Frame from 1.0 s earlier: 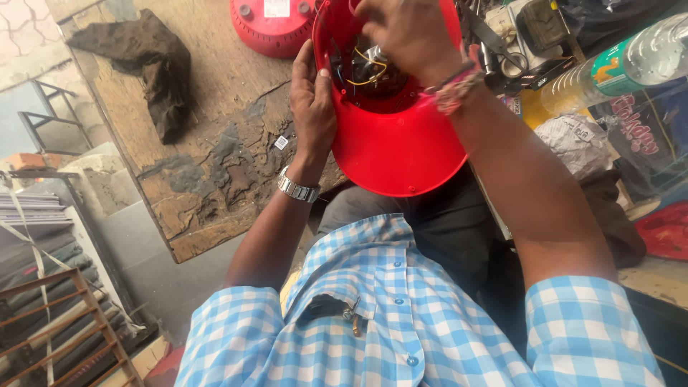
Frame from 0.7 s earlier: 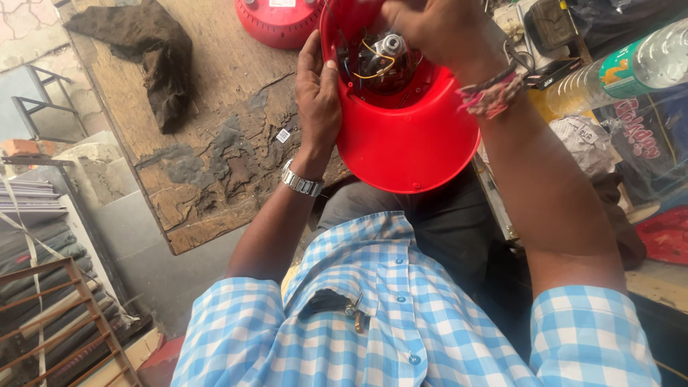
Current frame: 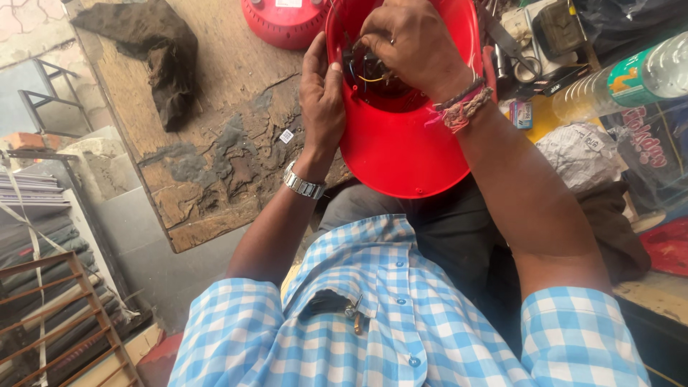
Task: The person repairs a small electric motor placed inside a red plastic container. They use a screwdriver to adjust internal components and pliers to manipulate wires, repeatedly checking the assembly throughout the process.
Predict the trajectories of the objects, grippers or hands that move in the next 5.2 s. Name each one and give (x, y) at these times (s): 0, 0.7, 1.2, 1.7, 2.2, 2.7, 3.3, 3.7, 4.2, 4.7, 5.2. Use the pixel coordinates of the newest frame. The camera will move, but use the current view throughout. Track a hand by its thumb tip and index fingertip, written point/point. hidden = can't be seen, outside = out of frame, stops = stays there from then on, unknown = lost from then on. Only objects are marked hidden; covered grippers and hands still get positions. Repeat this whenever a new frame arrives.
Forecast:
red plastic motor housing: (404, 90) (404, 90) (406, 89) (400, 86) (396, 80) (405, 82) (409, 85) (409, 84) (412, 91) (389, 88) (389, 88)
small black wired switch: hidden hidden hidden hidden hidden hidden (408, 183) (394, 165) stops
left hand: (334, 64)/(323, 30) (334, 63)/(322, 30) (334, 64)/(322, 30) (330, 62)/(319, 30) (326, 10)/(330, 14) outside (402, 219)/(392, 208) (344, 138)/(337, 109) (334, 137)/(329, 105) (257, 71)/(255, 62) (232, 111)/(251, 111)
right hand: (365, 40)/(367, 33) (349, 45)/(354, 37) (348, 42)/(360, 38) outside (455, 116)/(476, 78) (460, 132)/(486, 93) (471, 142)/(490, 113) (491, 146)/(501, 120) (445, 180)/(451, 149) (384, 237)/(377, 225) (380, 239)/(373, 229)

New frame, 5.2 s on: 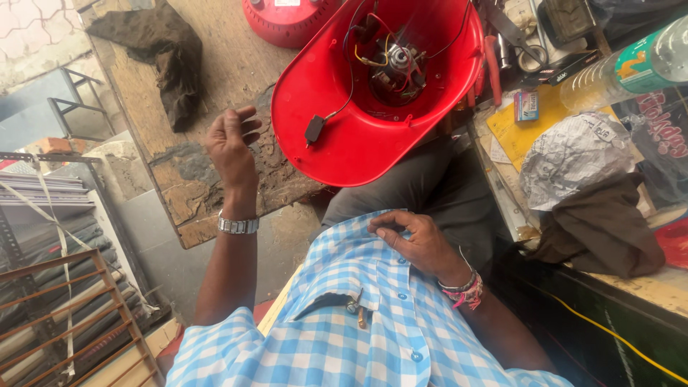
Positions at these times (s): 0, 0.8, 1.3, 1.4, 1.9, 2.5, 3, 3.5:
small black wired switch: (314, 129) (322, 137) (359, 122) (360, 120) (359, 109) (354, 106) (369, 138) (377, 136)
left hand: (231, 112)/(250, 112) (332, 145)/(317, 116) (348, 122)/(355, 108) (348, 120)/(358, 107) (357, 114)/(348, 79) (356, 109)/(346, 78) (268, 46)/(253, 30) (262, 1)/outside
right hand: (378, 235)/(372, 226) (389, 232)/(383, 222) (413, 140)/(411, 117) (395, 118)/(378, 89) (373, 106)/(363, 82) (369, 101)/(363, 79) (370, 143)/(370, 122) (374, 138)/(378, 123)

